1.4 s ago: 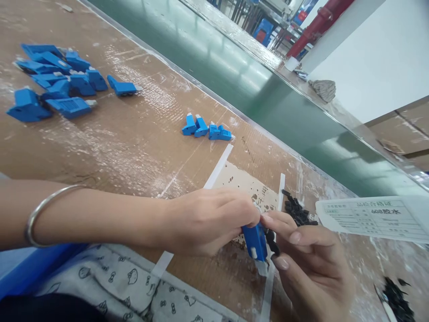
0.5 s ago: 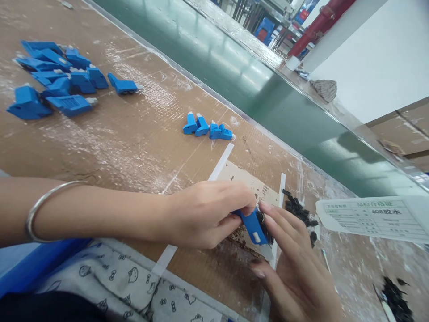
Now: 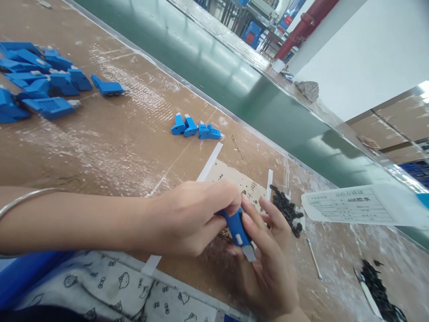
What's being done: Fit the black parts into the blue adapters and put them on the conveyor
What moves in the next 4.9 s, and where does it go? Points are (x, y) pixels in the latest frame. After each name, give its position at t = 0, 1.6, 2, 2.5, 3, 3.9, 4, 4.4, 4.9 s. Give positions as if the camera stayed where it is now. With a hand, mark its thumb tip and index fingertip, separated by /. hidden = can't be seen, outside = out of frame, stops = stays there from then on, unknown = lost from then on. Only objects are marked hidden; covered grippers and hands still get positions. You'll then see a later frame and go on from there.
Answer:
blue adapter: (237, 227) (115, 101) stops
blue adapter: (178, 125) (182, 137) (219, 147) (223, 191) (234, 204) (231, 207) (230, 204) (229, 199) (144, 82)
small black insert: hidden hidden (256, 208) (249, 209) (258, 215) (246, 211) (243, 206) hidden hidden
left hand: (223, 209)/(227, 221) (179, 144)/(185, 133) (220, 161)/(227, 139) (221, 202)/(237, 184) (229, 213)/(254, 180) (230, 219)/(249, 184) (228, 218)/(249, 183) (224, 206)/(247, 186) (177, 108)/(173, 104)
right hand: (235, 238)/(242, 212) (276, 195)/(271, 192) (261, 216)/(251, 197) (255, 216)/(244, 196) (262, 228)/(272, 206) (244, 228)/(243, 210) (235, 229)/(241, 204) (225, 230)/(237, 200) (281, 194)/(274, 194)

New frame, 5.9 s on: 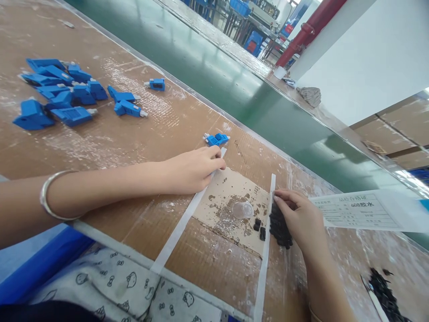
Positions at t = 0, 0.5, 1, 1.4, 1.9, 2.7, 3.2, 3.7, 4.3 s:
blue adapter: hidden hidden (214, 163) (212, 167) (215, 170) (241, 217) (240, 216) (243, 210) (240, 212)
small black insert: hidden (276, 194) (264, 210) (253, 211) (252, 212) (269, 222) (261, 221) (259, 211) (251, 213)
left hand: (210, 170)/(222, 171) (228, 174)/(231, 175) (215, 162)/(211, 156) (204, 169)/(198, 169) (209, 174)/(203, 179) (246, 236)/(229, 235) (254, 243)/(229, 233) (252, 230)/(234, 225) (240, 222)/(221, 220)
right hand: (275, 196)/(272, 194) (276, 201)/(289, 182) (262, 219)/(267, 195) (256, 216)/(260, 191) (254, 217)/(256, 193) (272, 230)/(286, 197) (261, 231)/(275, 204) (262, 231)/(269, 208) (244, 228)/(254, 207)

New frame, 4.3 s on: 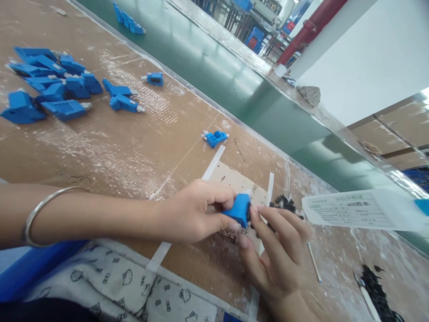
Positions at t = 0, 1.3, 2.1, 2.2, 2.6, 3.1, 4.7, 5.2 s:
blue adapter: (239, 210) (143, 95) stops
blue adapter: (210, 140) (210, 155) (224, 170) (225, 177) (227, 186) (240, 219) (127, 107) (127, 107)
blue adapter: (221, 136) (221, 136) (221, 136) (221, 136) (221, 136) (221, 136) (221, 136) (226, 144)
small black insert: hidden hidden (256, 210) (253, 210) (249, 209) (269, 220) hidden hidden
small black insert: hidden hidden hidden hidden hidden hidden (280, 196) (269, 192)
left hand: (238, 220)/(219, 218) (210, 161)/(210, 161) (224, 174)/(229, 166) (228, 181)/(232, 173) (232, 186)/(234, 177) (250, 219)/(249, 197) (180, 103)/(186, 99) (223, 146)/(226, 148)
right hand: (242, 227)/(253, 206) (274, 203)/(267, 206) (259, 219)/(251, 203) (257, 218)/(248, 202) (254, 217)/(246, 201) (275, 227)/(278, 209) (284, 197)/(280, 198) (270, 196)/(268, 198)

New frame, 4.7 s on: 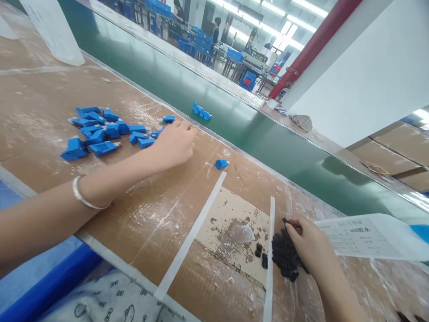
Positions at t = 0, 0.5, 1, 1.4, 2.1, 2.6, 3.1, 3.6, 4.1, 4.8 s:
blue adapter: (221, 164) (228, 171) (228, 180) (238, 187) (238, 189) (245, 208) (253, 231) (249, 229) hidden hidden
blue adapter: (207, 116) (207, 116) (207, 116) (207, 116) (207, 116) (207, 116) (207, 116) (207, 116) (207, 116) (270, 144)
blue adapter: (202, 113) (202, 113) (202, 113) (202, 113) (202, 113) (202, 113) (202, 113) (202, 113) (202, 113) (265, 142)
small black insert: (285, 221) (273, 217) (271, 218) (269, 220) (254, 233) (288, 232) (274, 235) (264, 231) hidden hidden
left hand: (190, 140)/(195, 136) (226, 172)/(229, 173) (228, 181)/(232, 181) (239, 187)/(242, 181) (241, 190)/(244, 181) (252, 207)/(254, 191) (261, 232)/(262, 211) (259, 225)/(257, 208) (202, 169)/(208, 168) (261, 147)/(258, 139)
right hand: (289, 222)/(286, 224) (275, 221)/(273, 223) (271, 223)/(261, 221) (268, 221)/(265, 217) (258, 240)/(249, 225) (289, 239)/(294, 224) (275, 245)/(286, 233) (265, 246)/(261, 231) (265, 225)/(272, 198) (290, 226)/(280, 225)

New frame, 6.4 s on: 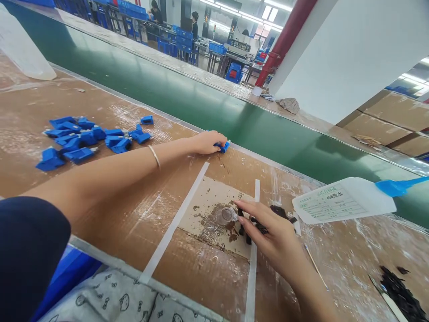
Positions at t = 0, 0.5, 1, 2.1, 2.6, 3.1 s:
blue adapter: (226, 147) (205, 138) (211, 140) (209, 215) (193, 203) (206, 207)
small black insert: (240, 213) (231, 216) (232, 215) (240, 215) (243, 214) (237, 217)
left hand: (218, 149)/(221, 150) (199, 146)/(204, 143) (204, 145)/(212, 143) (218, 215)/(219, 210) (207, 187)/(197, 214) (216, 191)/(227, 200)
right hand: (245, 216)/(233, 203) (237, 220)/(223, 206) (238, 220)/(227, 206) (243, 223)/(245, 204) (246, 218)/(248, 201) (240, 224)/(242, 209)

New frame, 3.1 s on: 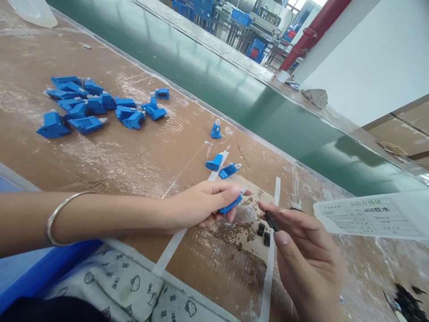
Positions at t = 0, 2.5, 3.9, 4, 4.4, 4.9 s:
blue adapter: (231, 202) (203, 115) (172, 126) stops
blue adapter: (216, 131) (216, 131) (219, 131) (216, 137) (226, 189) (237, 194)
small black insert: hidden hidden (297, 216) (300, 218) (274, 214) (258, 215)
left hand: (247, 186)/(253, 197) (216, 124)/(218, 122) (224, 134)/(222, 133) (225, 134)/(221, 134) (246, 176)/(238, 180) (241, 185)/(250, 176)

